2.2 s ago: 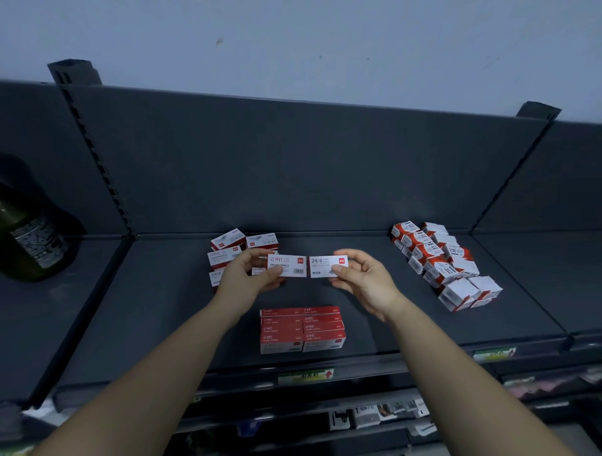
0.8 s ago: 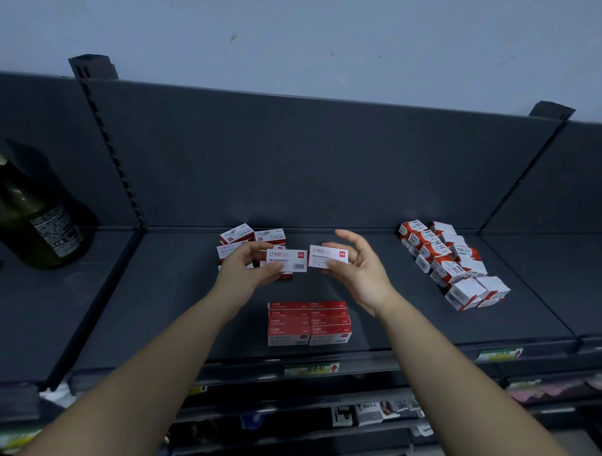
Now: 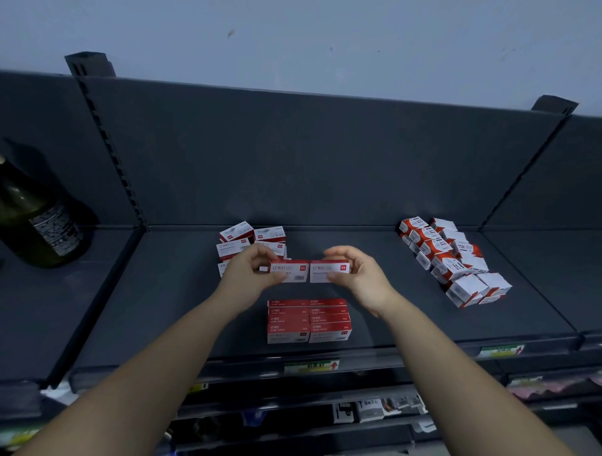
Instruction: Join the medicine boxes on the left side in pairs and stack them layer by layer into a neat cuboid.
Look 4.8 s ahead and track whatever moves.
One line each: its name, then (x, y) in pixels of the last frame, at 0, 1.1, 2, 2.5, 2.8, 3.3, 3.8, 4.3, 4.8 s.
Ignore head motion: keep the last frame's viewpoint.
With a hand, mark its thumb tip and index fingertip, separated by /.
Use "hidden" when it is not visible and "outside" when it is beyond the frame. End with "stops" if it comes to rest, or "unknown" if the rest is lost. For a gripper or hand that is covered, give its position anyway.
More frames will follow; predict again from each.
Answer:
small red and white box: (290, 271) (288, 292) stops
small red and white box: (330, 271) (325, 292) stops
small red and white box: (224, 269) (224, 269) (224, 269) (224, 269) (224, 269) (224, 262) (249, 252) (296, 245) (296, 248)
small red and white box: hidden (275, 266) (275, 266) (275, 266) (275, 266) (274, 267) (295, 266) (337, 248) (336, 248)
left hand: (284, 275)/(275, 262) (275, 281)/(284, 289) (282, 284)/(287, 294) (275, 283)/(283, 287) (227, 264)/(220, 256) (239, 276)/(224, 265) (258, 269)/(249, 254) (289, 257)/(283, 240) (287, 256)/(294, 242)
right hand: (327, 278)/(324, 256) (336, 295)/(325, 285) (333, 291)/(319, 293) (337, 283)/(325, 277) (310, 264)/(303, 263) (279, 271)/(289, 265) (299, 268)/(297, 262) (340, 250)/(333, 244) (341, 250)/(333, 243)

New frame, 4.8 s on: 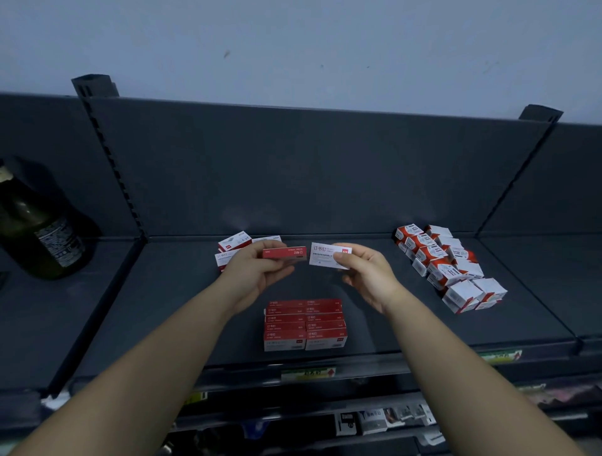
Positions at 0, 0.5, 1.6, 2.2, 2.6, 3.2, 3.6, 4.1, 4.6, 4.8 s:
small red and white box: (284, 254) (274, 248) (280, 253) (281, 256) (281, 275) (277, 291) (287, 295) stops
small red and white box: (330, 256) (319, 258) (321, 257) (322, 259) (319, 276) (323, 292) stops
left hand: (282, 264)/(289, 250) (274, 258)/(269, 239) (276, 264)/(270, 243) (277, 265)/(279, 245) (278, 280)/(279, 265) (270, 298)/(277, 289) (272, 298)/(287, 296) (263, 274)/(280, 274) (266, 271)/(280, 265) (268, 268)/(285, 265)
right hand: (335, 258)/(328, 251) (323, 259)/(316, 253) (324, 256)/(318, 248) (326, 259)/(319, 250) (321, 279)/(320, 272) (326, 294)/(323, 292) (326, 294)/(317, 296) (338, 278)/(327, 273) (338, 271)/(324, 267) (332, 273)/(320, 268)

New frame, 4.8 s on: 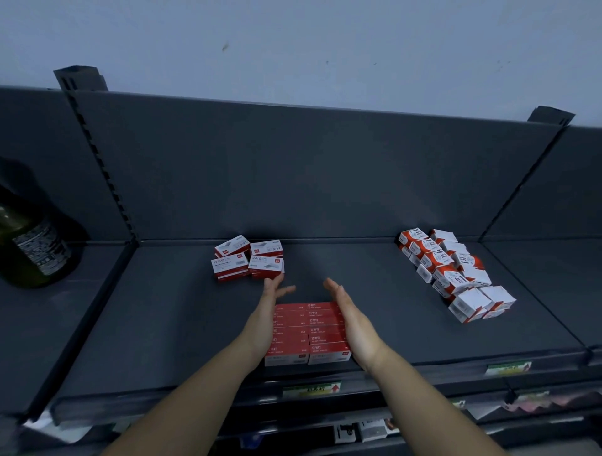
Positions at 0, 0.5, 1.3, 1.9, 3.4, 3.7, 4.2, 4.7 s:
small red and white box: (229, 263) (229, 263) (226, 261) (234, 263) (299, 264) (292, 262) (287, 266) (298, 261)
small red and white box: (265, 263) (265, 263) (262, 262) (265, 270) (341, 265) (335, 261) (329, 265) (337, 264)
left hand: (269, 278)/(286, 273) (281, 279)/(292, 277) (224, 267)/(214, 260) (227, 269)/(225, 261) (283, 257)/(285, 251) (285, 269)/(281, 251) (282, 271)/(278, 255) (294, 266)/(291, 247)
right hand: (338, 283)/(323, 276) (323, 287)/(317, 284) (268, 263)/(280, 263) (274, 280)/(284, 273) (336, 263)/(340, 250) (328, 258)/(331, 245) (326, 263)/(324, 248) (335, 259)/(334, 248)

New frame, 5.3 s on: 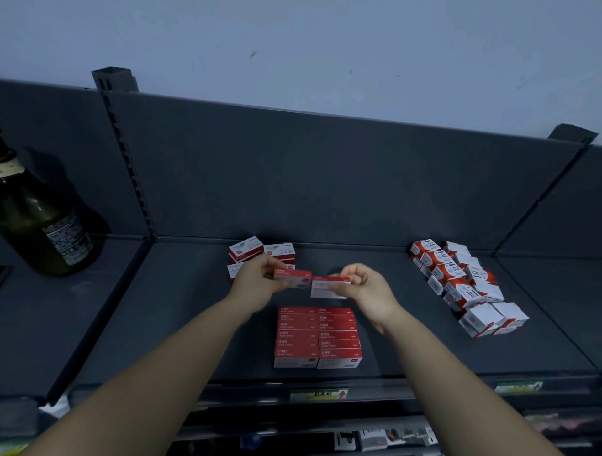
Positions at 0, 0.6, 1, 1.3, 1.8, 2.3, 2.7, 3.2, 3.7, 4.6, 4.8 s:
small red and white box: (293, 278) (298, 300) stops
small red and white box: (330, 287) (334, 302) stops
small red and white box: (235, 271) (235, 271) (235, 271) (235, 271) (235, 271) (235, 271) (235, 271) (248, 269) (250, 271) (281, 254) (285, 255)
small red and white box: hidden (279, 271) (279, 271) (279, 271) (279, 271) (279, 271) (279, 271) (279, 271) (279, 271) (318, 248) (323, 254)
left hand: (289, 283)/(286, 270) (282, 300)/(289, 297) (282, 300)/(294, 299) (284, 302)/(296, 301) (285, 287)/(293, 291) (271, 283)/(289, 277) (259, 274)/(281, 271) (239, 264)/(235, 255) (250, 273)/(236, 262) (279, 262)/(276, 245) (284, 264)/(281, 244)
right hand: (329, 287)/(339, 279) (337, 306)/(335, 296) (343, 303)/(333, 301) (343, 305)/(332, 303) (356, 285)/(340, 285) (366, 287)/(348, 274) (372, 275)/(349, 272) (295, 266)/(297, 260) (286, 275)/(294, 271) (324, 244)/(318, 244) (328, 251)/(321, 251)

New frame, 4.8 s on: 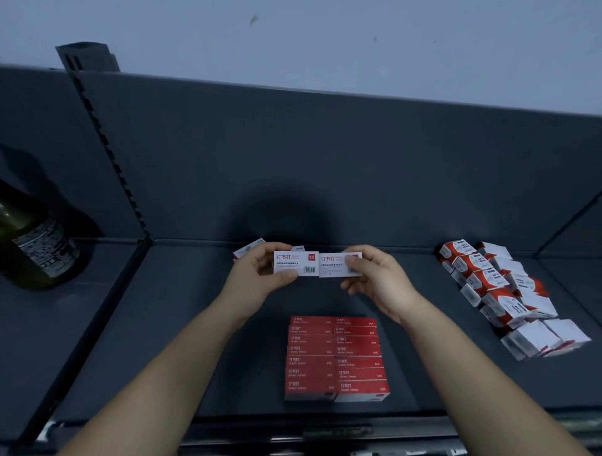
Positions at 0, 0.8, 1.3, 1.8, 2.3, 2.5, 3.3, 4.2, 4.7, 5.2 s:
small red and white box: (296, 263) (307, 261) (313, 294) (316, 302) (314, 309) stops
small red and white box: (340, 264) (352, 261) (354, 292) (352, 300) (352, 310) (352, 311) (355, 313) (351, 313) stops
small red and white box: (249, 248) (249, 248) (249, 248) (249, 248) (249, 248) (249, 248) (249, 248) (251, 251) (240, 250) (288, 243)
small red and white box: (297, 247) (297, 247) (297, 247) (297, 247) (297, 247) (297, 247) (297, 247) (287, 255) (301, 258) (337, 240)
left hand: (295, 276)/(291, 252) (306, 271)/(301, 247) (304, 288)/(312, 280) (301, 288)/(315, 285) (301, 298)/(313, 295) (300, 298)/(313, 295) (300, 303)/(312, 299) (257, 258)/(242, 250) (239, 261)/(232, 245) (282, 257)/(278, 232)
right hand: (347, 260)/(339, 259) (358, 257)/(350, 256) (357, 288)/(355, 287) (365, 302)/(355, 301) (365, 306)/(353, 312) (364, 306)/(352, 314) (366, 301)/(354, 309) (291, 252)/(297, 262) (306, 262)/(311, 260) (341, 248)/(338, 242)

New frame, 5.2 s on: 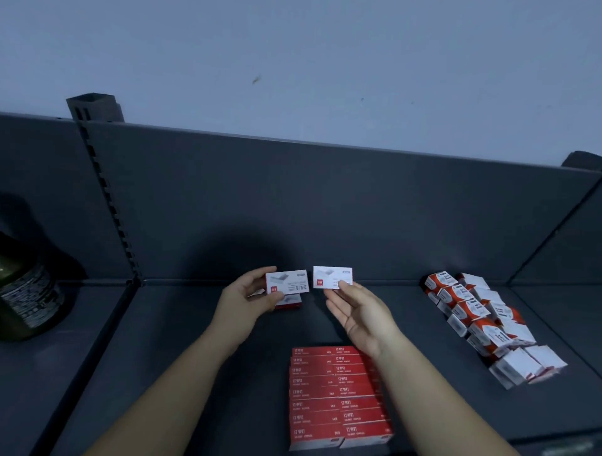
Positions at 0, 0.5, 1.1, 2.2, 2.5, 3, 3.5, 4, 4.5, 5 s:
small red and white box: (287, 282) (316, 286) (305, 296) (315, 295) (316, 316) (300, 287) (307, 288) (307, 290) (305, 295) (308, 299)
small red and white box: (333, 277) (357, 289) (351, 291) (357, 295) (351, 292) (354, 292) (353, 292) (354, 302) stops
left hand: (281, 297)/(277, 271) (310, 298)/(307, 271) (307, 303)/(303, 288) (314, 299)/(304, 275) (322, 319)/(325, 302) (302, 292)/(294, 281) (309, 294)/(306, 280) (310, 295)/(305, 278) (309, 300)/(304, 284) (310, 303)/(306, 285)
right hand: (337, 285)/(333, 279) (359, 294)/(357, 287) (355, 295)/(352, 289) (357, 300)/(353, 293) (352, 299)/(348, 291) (355, 300)/(352, 292) (351, 296)/(354, 288) (345, 301)/(347, 294) (355, 312)/(355, 280) (355, 307)/(354, 285)

